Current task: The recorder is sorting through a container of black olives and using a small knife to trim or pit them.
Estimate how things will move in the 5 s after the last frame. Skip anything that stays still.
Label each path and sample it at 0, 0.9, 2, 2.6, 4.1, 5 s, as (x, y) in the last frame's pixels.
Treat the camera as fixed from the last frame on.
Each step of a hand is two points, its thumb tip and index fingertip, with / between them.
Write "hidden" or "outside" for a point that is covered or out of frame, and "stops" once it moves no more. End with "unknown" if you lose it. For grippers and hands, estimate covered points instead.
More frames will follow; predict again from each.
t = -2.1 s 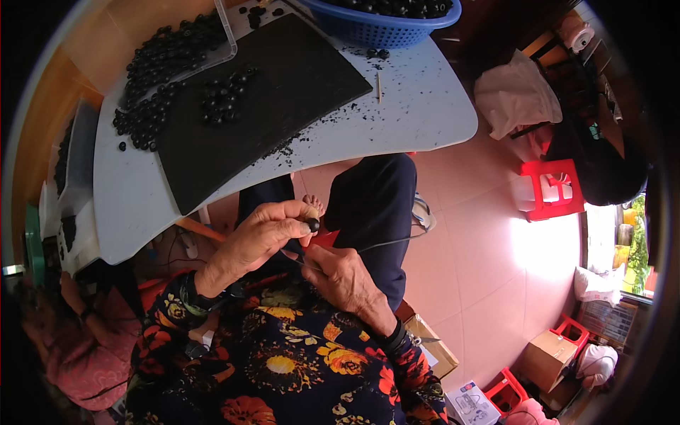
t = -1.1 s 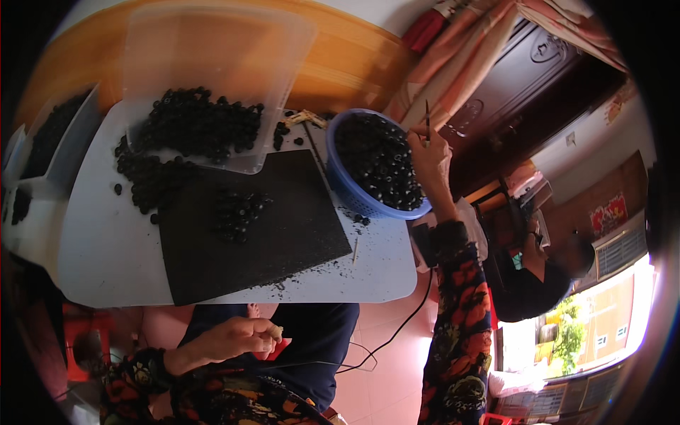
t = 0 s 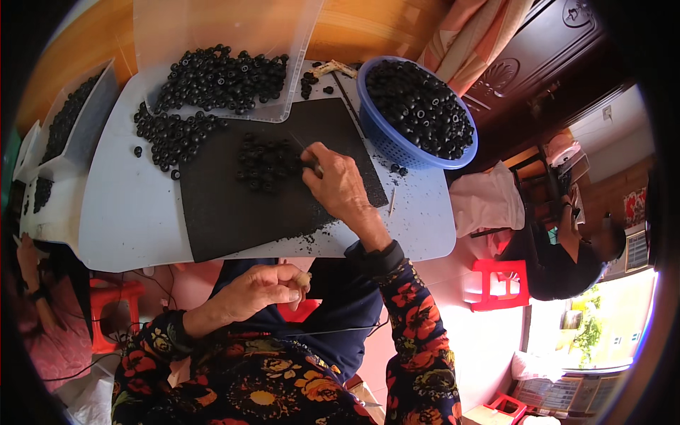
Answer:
small knife with pale yellow handle: (313, 163) (330, 283) (343, 310) (332, 313) (333, 312) (327, 314)
left hand: (296, 295)/(307, 293) (308, 274)/(312, 279) (330, 305)/(342, 293) (326, 303)/(339, 296) (324, 308)/(332, 302) (327, 305)/(336, 294)
right hand: (313, 170)/(314, 159) (316, 289)/(320, 258) (338, 308)/(342, 311) (324, 313)/(335, 307) (328, 305)/(335, 309) (320, 313)/(332, 312)

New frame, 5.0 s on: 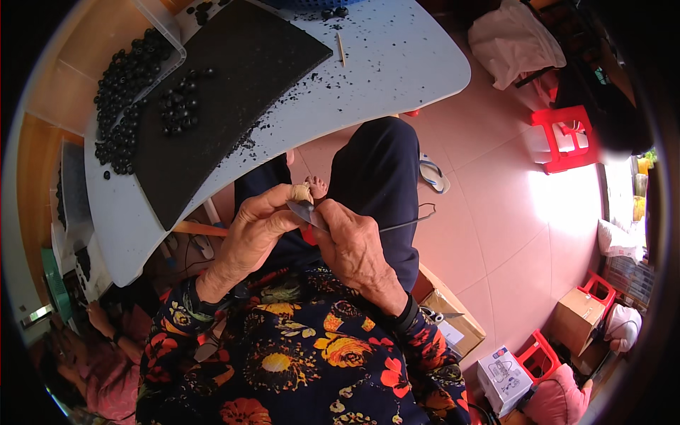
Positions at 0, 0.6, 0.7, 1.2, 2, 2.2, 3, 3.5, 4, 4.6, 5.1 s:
small knife with pale yellow handle: (322, 225) (330, 216) (329, 212) outside (223, 67) (222, 68) (321, 201) (342, 203) (332, 230) (336, 211) (348, 221)
black olive: hidden hidden hidden hidden hidden hidden (287, 211) (303, 209) (309, 211) (304, 234) (307, 225)
left hand: (298, 217)/(312, 197) (294, 212)/(309, 191) (294, 209)/(307, 187) (275, 231)/(293, 213) (258, 220)/(275, 212) (249, 218)/(266, 210) (273, 212)/(293, 202) (297, 221)/(310, 207) (299, 220)/(315, 201) (297, 238)/(307, 236) (299, 233)/(314, 223)
right hand: (313, 227)/(325, 221) (309, 212)/(300, 190) (310, 210)/(301, 188) outside (219, 75)/(218, 59) (224, 83)/(226, 66) (305, 218)/(283, 194) (317, 205)/(316, 212) (321, 231)/(334, 225) (336, 212)/(343, 211) (322, 224)/(324, 225)

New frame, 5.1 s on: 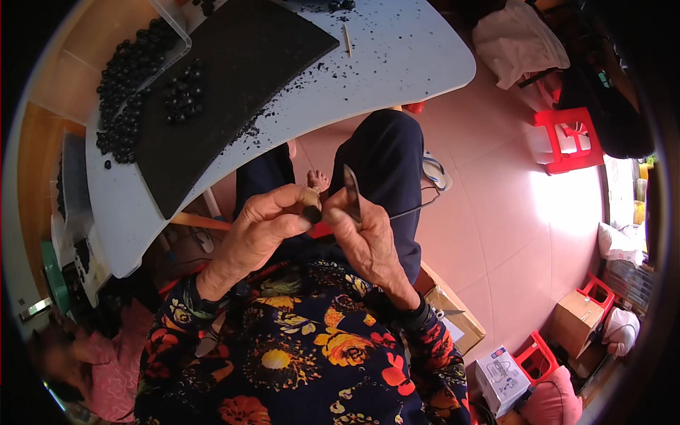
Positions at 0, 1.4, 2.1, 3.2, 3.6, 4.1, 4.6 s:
small knife with pale yellow handle: (354, 210) outside (208, 82) (371, 187) (368, 190) (367, 192) (346, 210)
left hand: (303, 221)/(319, 212) (283, 205)/(293, 198) (264, 196)/(278, 189) (321, 194)/(337, 183) (322, 194)/(330, 182) (322, 200)/(332, 187) (314, 202)/(332, 185)
right hand: (328, 212)/(329, 214) outside (217, 92)/(210, 79) (339, 181)/(335, 188) (343, 180)/(336, 188) (338, 192)/(338, 197) (333, 211)/(340, 197)

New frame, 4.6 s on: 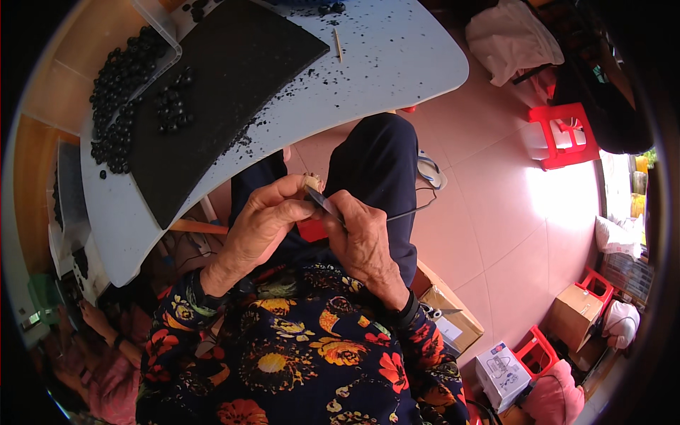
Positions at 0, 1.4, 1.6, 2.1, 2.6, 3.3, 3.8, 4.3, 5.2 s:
small knife with pale yellow handle: (338, 216) (338, 222) (330, 224) (329, 223) (347, 199) (350, 220) (337, 240) (330, 245) (353, 215)
black olive: (311, 198) (309, 204) (310, 202) (314, 202) (311, 230) (315, 224) (308, 225) (310, 230) (317, 214)
left hand: (306, 210)/(324, 193) (304, 215)/(317, 192) (303, 214)/(317, 192) (305, 216)/(317, 197) (307, 238)/(320, 227) (307, 235)/(320, 217) (302, 235)/(316, 216) (301, 243)/(315, 225) (307, 224)/(321, 209)
right hand: (326, 217)/(332, 203) (327, 223)/(340, 220) (321, 229)/(333, 220) (322, 228)/(332, 216) (346, 206)/(351, 212) (318, 227)/(323, 224) (325, 243)/(336, 235) (321, 247)/(336, 240) (323, 214)/(326, 217)

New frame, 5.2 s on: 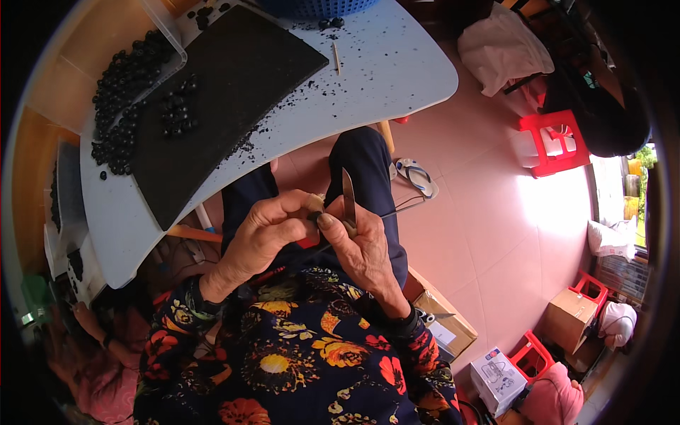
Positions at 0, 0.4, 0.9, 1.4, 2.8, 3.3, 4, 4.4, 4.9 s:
small knife with pale yellow handle: (350, 218) (357, 201) (335, 208) (327, 224) (360, 214) (376, 136) outside outside (212, 109)
black olive: (316, 217) (315, 210) (308, 203) (308, 204) (315, 215) hidden hidden hidden hidden
left hand: (306, 227)/(319, 212) (304, 215)/(323, 205) (298, 205)/(315, 199) (297, 211)/(312, 201) (306, 220)/(318, 214) (302, 231)/(319, 210) (279, 231)/(295, 222) (274, 235)/(290, 225) (262, 225)/(280, 206)
right hand: (322, 216)/(324, 220) (338, 199)/(333, 221) (323, 216)/(329, 225) (317, 230)/(329, 224) (343, 212)/(343, 205) (347, 128)/(338, 121) outside outside (201, 119)/(208, 106)

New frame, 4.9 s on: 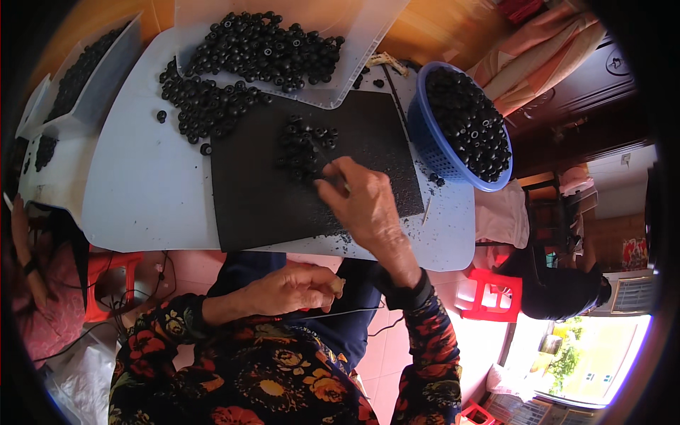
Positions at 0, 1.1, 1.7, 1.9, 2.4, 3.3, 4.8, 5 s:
small knife with pale yellow handle: (340, 185) (380, 305) (395, 305) (392, 308) (389, 306) (361, 310) (354, 314) (351, 292)
black olive: hidden (365, 288) (373, 297) (371, 295) (368, 294) (362, 293) (360, 298) (353, 305)
left hand: (323, 300)/(341, 292) (361, 294)/(366, 279) (365, 304)/(380, 290) (361, 302)/(374, 287) (361, 297)/(372, 285) (354, 298)/(362, 290) (354, 302)/(364, 296) (349, 306)/(354, 302)
right hand: (326, 184)/(336, 176) (369, 299)/(362, 288) (382, 299)/(370, 293) (383, 300)/(370, 293) (378, 299)/(367, 293) (352, 307)/(365, 300) (350, 309)/(357, 305) (348, 299)/(352, 297)

